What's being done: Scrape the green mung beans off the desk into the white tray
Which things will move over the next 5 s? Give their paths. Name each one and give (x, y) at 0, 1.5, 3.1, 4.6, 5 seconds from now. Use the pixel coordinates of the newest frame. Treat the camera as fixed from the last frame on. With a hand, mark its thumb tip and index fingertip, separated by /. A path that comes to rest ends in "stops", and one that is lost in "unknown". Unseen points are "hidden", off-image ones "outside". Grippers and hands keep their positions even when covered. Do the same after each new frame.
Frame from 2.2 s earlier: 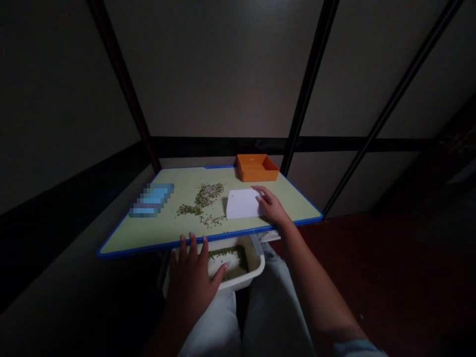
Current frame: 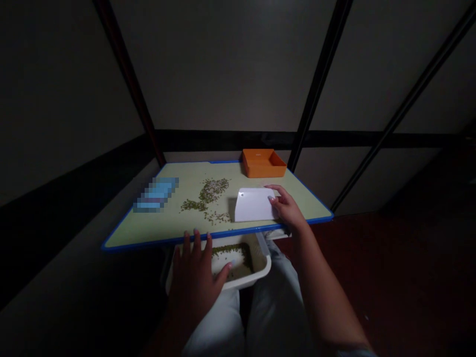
white plastic scraper: (256, 204) (256, 195) (259, 185) (251, 204) (250, 205)
right hand: (267, 199)/(264, 190) (268, 195)/(270, 187) (271, 196)/(267, 197) (263, 199)/(262, 201) (262, 200)/(261, 201)

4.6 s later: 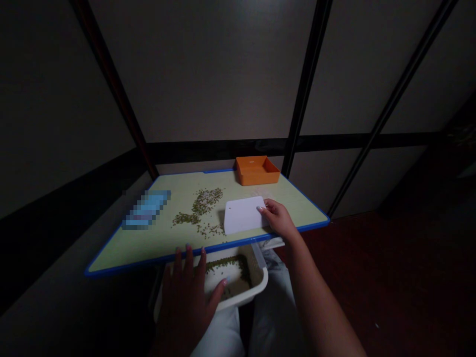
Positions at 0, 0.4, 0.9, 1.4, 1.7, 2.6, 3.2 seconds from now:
right hand: (257, 208)/(257, 210) (256, 209)/(256, 210) (254, 210)/(257, 212) (253, 213)/(258, 215) stops

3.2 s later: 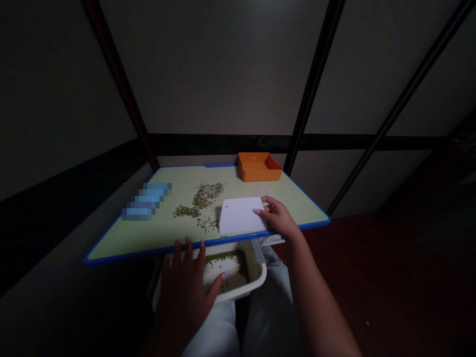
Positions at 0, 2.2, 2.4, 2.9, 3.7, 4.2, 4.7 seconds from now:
white plastic scraper: (242, 216) (278, 192) (295, 198) (291, 194) (271, 204) (270, 203) (264, 208)
right hand: (254, 212)/(258, 207) (292, 201)/(286, 201) (311, 205)/(293, 210) (310, 203)/(288, 204) (275, 211)/(276, 204) (289, 210)/(281, 207) (279, 213)/(280, 202)

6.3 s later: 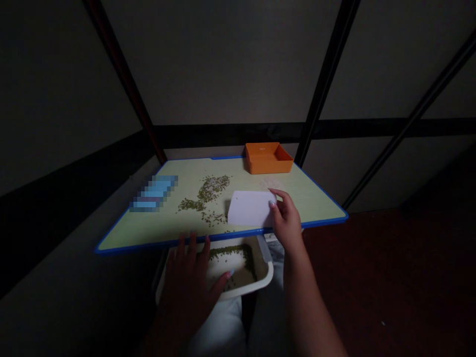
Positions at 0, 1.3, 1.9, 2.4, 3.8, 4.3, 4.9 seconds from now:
white plastic scraper: (251, 208) (239, 212) (239, 212) (237, 212) (257, 205) stops
right hand: (272, 204)/(269, 191) (258, 203)/(253, 192) (259, 203)/(253, 192) (257, 203)/(251, 192) (276, 200)/(275, 201) (272, 203)/(270, 205) (275, 212)/(276, 218)

